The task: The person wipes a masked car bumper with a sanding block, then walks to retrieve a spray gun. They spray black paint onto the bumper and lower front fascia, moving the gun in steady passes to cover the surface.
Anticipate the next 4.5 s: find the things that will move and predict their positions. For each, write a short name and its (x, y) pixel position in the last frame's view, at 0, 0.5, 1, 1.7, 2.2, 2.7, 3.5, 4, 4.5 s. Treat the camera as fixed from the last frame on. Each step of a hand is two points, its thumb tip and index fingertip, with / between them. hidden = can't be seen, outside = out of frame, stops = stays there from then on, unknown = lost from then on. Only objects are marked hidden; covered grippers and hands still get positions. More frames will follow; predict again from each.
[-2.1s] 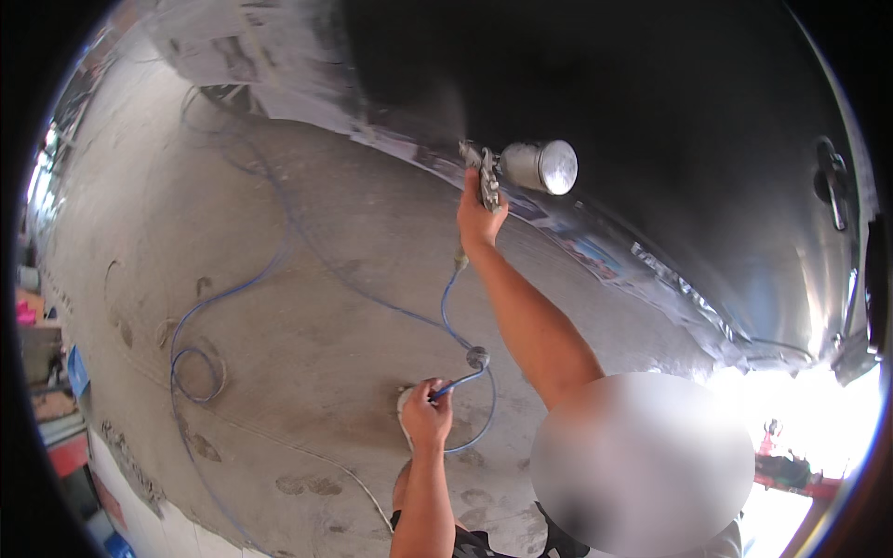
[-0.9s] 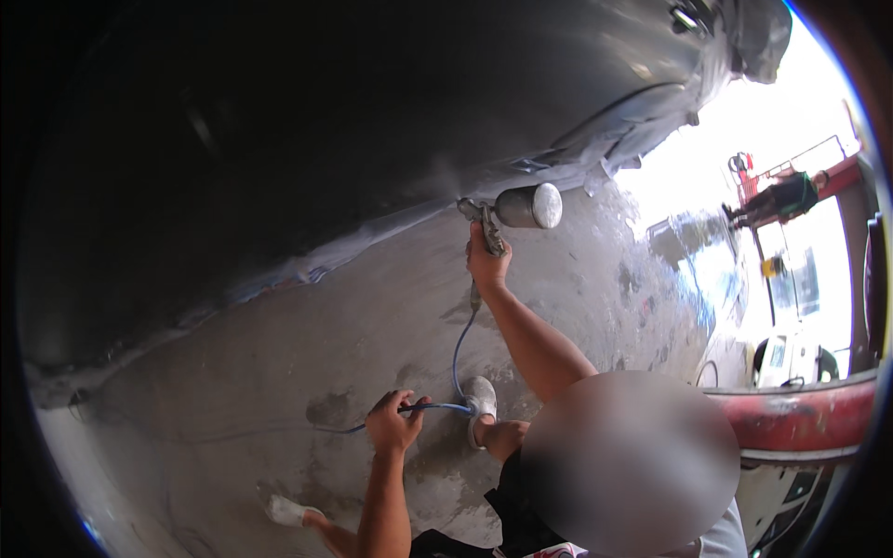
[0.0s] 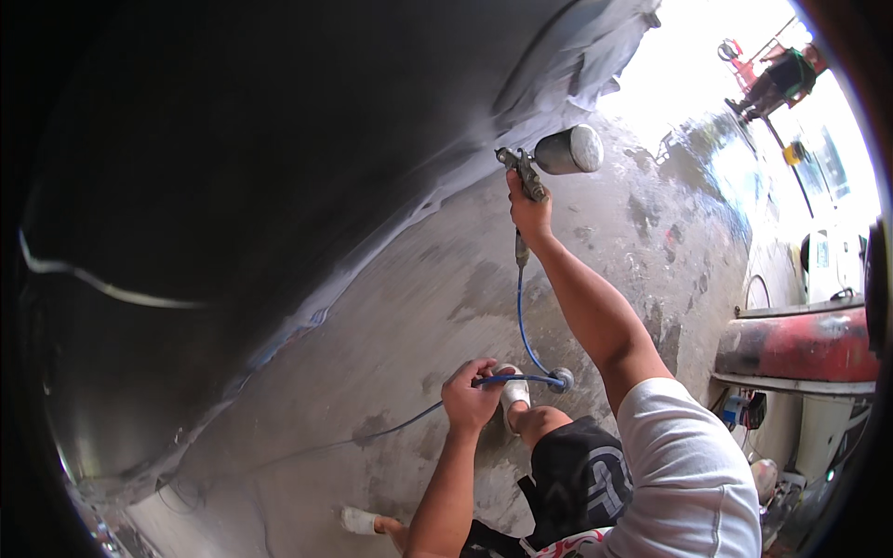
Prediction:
metal spray gun with paint cup: (533, 159) (346, 310) (228, 413) (166, 456) (159, 448) (204, 410) (459, 192) (580, 116) (522, 142)
blue air hose: (487, 379) (346, 493) (286, 535) (249, 535) (246, 534) (266, 524) (438, 431) (516, 343) (469, 381)
left hand: (509, 369)/(490, 365) (354, 484)/(345, 481) (285, 528)/(282, 526) (244, 527)/(244, 527) (240, 526)/(241, 525) (267, 517)/(258, 509) (457, 421)/(434, 406) (538, 333)/(519, 318) (491, 369)/(471, 357)
right hand: (508, 172)/(512, 190) (329, 333)/(344, 341) (227, 427)/(240, 430) (169, 469)/(175, 464) (163, 461)/(168, 455) (202, 427)/(214, 424) (437, 218)/(450, 227) (560, 121)/(567, 127) (497, 158)/(503, 178)

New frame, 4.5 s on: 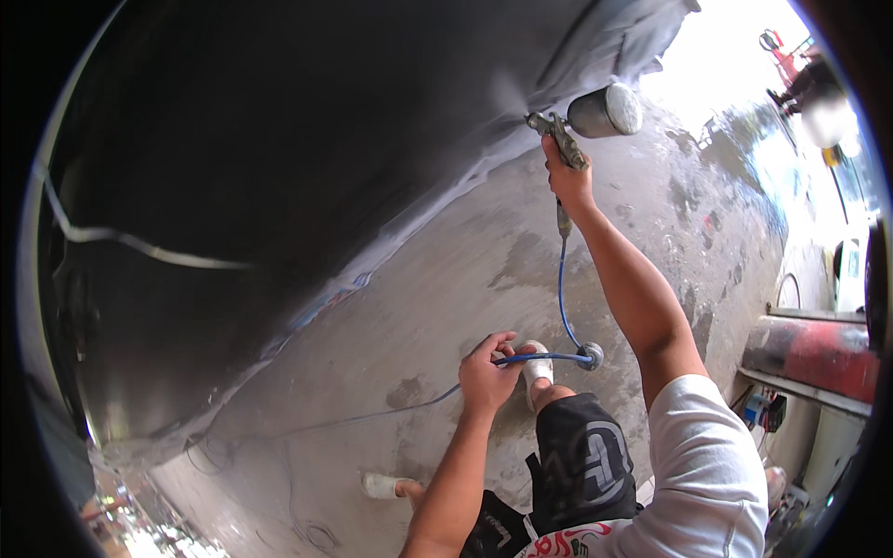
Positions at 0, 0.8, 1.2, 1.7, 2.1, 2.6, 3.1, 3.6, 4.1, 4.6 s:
metal spray gun with paint cup: (568, 124) (249, 362) (203, 415) (176, 443) (172, 425) (221, 375) (414, 232) (609, 97) (670, 74) (446, 185)
blue air hose: (508, 360) (315, 488) (280, 504) (263, 512) (265, 503) (305, 481) (443, 448) (557, 358) (574, 332) (425, 433)
left hand: (529, 349)/(511, 336) (313, 480)/(311, 473) (273, 497)/(275, 493) (255, 505)/(258, 502) (259, 496)/(261, 493) (305, 475)/(303, 467) (457, 438)/(446, 427) (581, 347)/(566, 333) (601, 322)/(584, 310) (437, 422)/(426, 410)
right hand: (542, 139)/(548, 159) (246, 380)/(260, 378) (206, 429)/(214, 425) (181, 456)/(189, 449) (176, 439)/(185, 433) (220, 396)/(236, 392) (390, 266)/(407, 269) (586, 110)/(590, 131) (640, 64)/(637, 84) (420, 213)/(431, 235)

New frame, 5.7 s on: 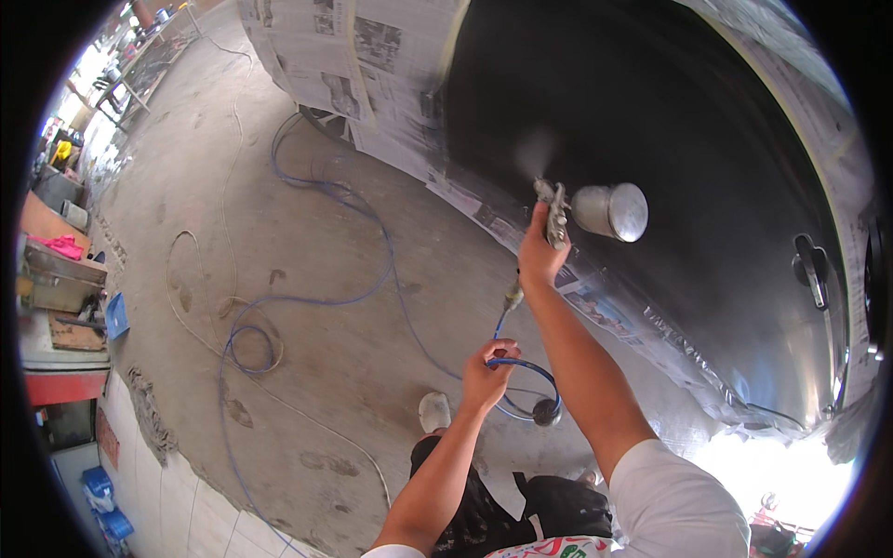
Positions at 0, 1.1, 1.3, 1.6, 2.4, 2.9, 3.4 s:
metal spray gun with paint cup: (572, 206) (730, 372) (750, 420) (769, 441) (780, 468) (778, 461) (764, 429)
blue air hose: (500, 361) (632, 461) (656, 489) (692, 491) (724, 488) (715, 493) (663, 478)
left hand: (517, 353)/(515, 343) (646, 457)/(645, 449) (664, 487)/(666, 483) (698, 491)/(699, 484) (726, 493)/(726, 486) (717, 496)/(718, 491) (671, 479)/(670, 474)
right hand: (539, 204)/(535, 212) (717, 378)/(707, 382) (740, 423)/(732, 425) (763, 442)/(758, 442) (778, 464)/(774, 465) (774, 456)/(766, 461) (754, 429)/(745, 433)

